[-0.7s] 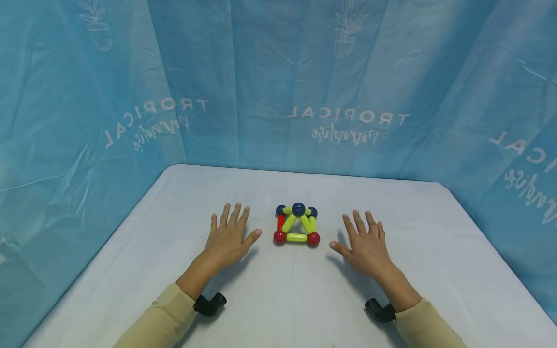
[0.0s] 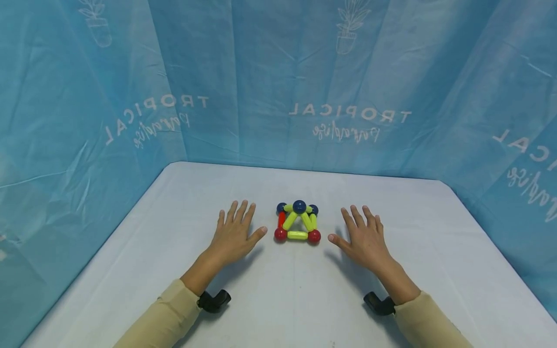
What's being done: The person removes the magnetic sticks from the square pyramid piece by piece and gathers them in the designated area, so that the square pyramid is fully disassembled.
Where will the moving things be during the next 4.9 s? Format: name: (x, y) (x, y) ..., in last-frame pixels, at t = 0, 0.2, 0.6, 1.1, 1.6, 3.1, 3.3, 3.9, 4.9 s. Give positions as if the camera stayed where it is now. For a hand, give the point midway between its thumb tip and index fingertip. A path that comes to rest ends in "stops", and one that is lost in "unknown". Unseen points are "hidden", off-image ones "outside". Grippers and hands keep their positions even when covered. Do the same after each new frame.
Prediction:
magnetic stick-and-ball pyramid frame: (298, 224) (298, 224) (298, 224) (298, 224) (298, 225) (300, 228) (302, 232) (306, 241) (306, 241)
dark blue magnetic ball: (299, 207) (299, 207) (299, 207) (299, 207) (299, 206) (301, 210) (304, 214) (307, 222) (308, 222)
lime green magnetic stick: (289, 208) (289, 208) (289, 208) (289, 208) (289, 207) (291, 211) (293, 214) (296, 223) (297, 223)
right hand: (329, 223) (326, 219) (314, 212) (303, 208) (298, 205) (294, 209) (295, 212) (299, 222) (300, 221)

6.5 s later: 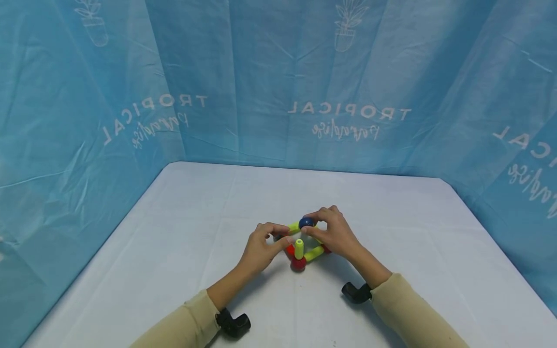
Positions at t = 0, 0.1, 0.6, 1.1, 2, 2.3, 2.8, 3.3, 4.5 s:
dark blue magnetic ball: (306, 223) (307, 223) (306, 223) (306, 223) (313, 219) (315, 215) (315, 211) stops
lime green magnetic stick: (293, 229) (294, 229) (292, 229) (293, 229) (280, 230) (281, 237) (288, 248) (287, 249) (285, 253)
left hand: (285, 234) (282, 229) (291, 228) (292, 229) (277, 230) (278, 237) (285, 250) (279, 228) (296, 223)
right hand: (297, 224) (297, 224) (297, 224) (297, 224) (304, 218) (305, 215) (306, 211) (306, 211) (301, 212)

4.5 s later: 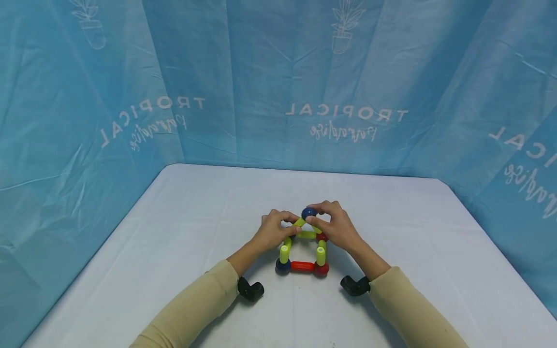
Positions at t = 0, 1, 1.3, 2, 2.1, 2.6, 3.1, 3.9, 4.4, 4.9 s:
magnetic stick-and-ball pyramid frame: (304, 249) (303, 250) (301, 251) (298, 254) (296, 254) (278, 247) (273, 244) (283, 248) stops
dark blue magnetic ball: (309, 214) (315, 212) (316, 211) (321, 210) (323, 211) (327, 224) (324, 234) stops
lime green magnetic stick: (298, 224) (287, 223) (284, 224) (274, 227) (273, 226) (260, 218) (256, 214) stops
lime green magnetic stick: (284, 254) (284, 258) (283, 259) (280, 264) (278, 263) (256, 252) (248, 249) stops
left hand: (295, 224) (283, 224) (280, 226) (271, 229) (270, 228) (256, 220) (252, 213) (291, 196) (301, 206) (300, 222)
right hand: (300, 214) (306, 211) (308, 211) (313, 209) (315, 210) (319, 222) (317, 233) stops

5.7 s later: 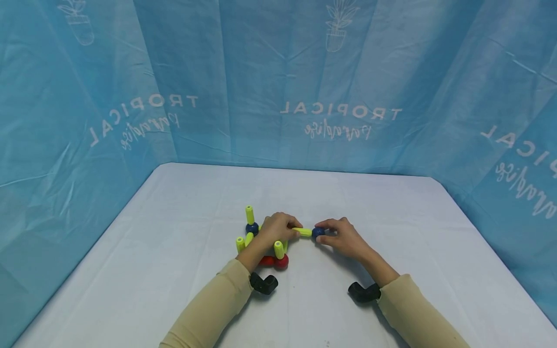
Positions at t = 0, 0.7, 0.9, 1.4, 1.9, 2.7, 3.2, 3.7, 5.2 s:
magnetic stick-and-ball pyramid frame: (275, 248) (267, 249) (268, 249) (268, 249) (269, 251) (285, 250) (285, 250) (277, 249) (317, 263)
dark blue magnetic ball: (318, 234) (321, 218) (320, 210) (318, 195) stops
lime green magnetic stick: (250, 215) (250, 215) (250, 215) (250, 215) (250, 215) (250, 215) (250, 215) (260, 218) (284, 237)
lime green magnetic stick: (240, 245) (240, 245) (240, 245) (240, 245) (240, 245) (240, 245) (240, 245) (251, 251) (298, 265)
left hand: (295, 230) (288, 230) (288, 229) (288, 229) (290, 230) (304, 214) (267, 208) (262, 214) (277, 235)
right hand: (310, 233) (314, 217) (313, 209) (311, 194) (312, 191) (320, 206) (285, 221) (278, 231) (311, 240)

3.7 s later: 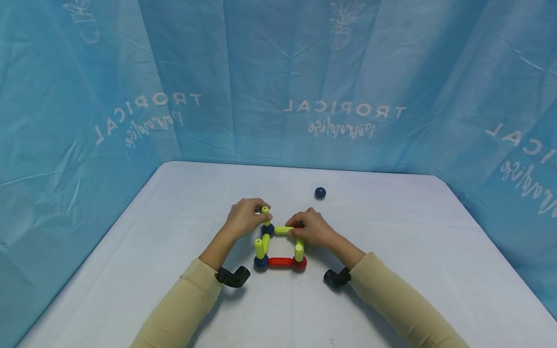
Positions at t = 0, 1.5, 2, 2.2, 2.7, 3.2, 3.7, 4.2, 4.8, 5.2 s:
magnetic stick-and-ball pyramid frame: (282, 246) (322, 261) (321, 262) (321, 262) (320, 262) (322, 261) (322, 260) (322, 261) (320, 264) (322, 266)
lime green magnetic stick: (265, 216) (290, 234) (290, 236) (289, 236) (283, 229) (275, 202) (272, 193) stops
lime green magnetic stick: (259, 248) (306, 262) (305, 263) (305, 263) (304, 262) (307, 262) (313, 258) (310, 255) (300, 245) (302, 245)
left hand: (265, 212) (281, 233) (282, 235) (282, 235) (275, 229) (268, 202) (265, 193) stops
right hand: (281, 230) (314, 239) (296, 237) (296, 239) (296, 238) (297, 239) (298, 238) (296, 236) (306, 240) (312, 242)

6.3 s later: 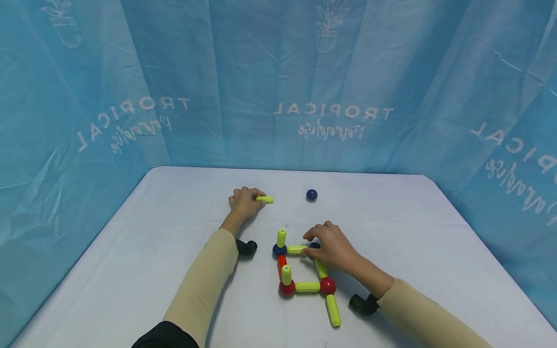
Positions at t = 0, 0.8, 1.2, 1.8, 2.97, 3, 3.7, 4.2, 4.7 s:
lime green magnetic stick: (281, 238) (292, 234) (292, 234) (282, 236) (276, 244) (276, 244) (261, 208) (266, 203) (265, 203)
left hand: (259, 199) (271, 209) (289, 229) (276, 234) (270, 244) (270, 245) (255, 208) (259, 202) (258, 202)
right hand: (297, 246) (294, 249) (292, 250) (297, 252) (284, 248) (284, 248) (286, 247) (286, 247) (284, 256)

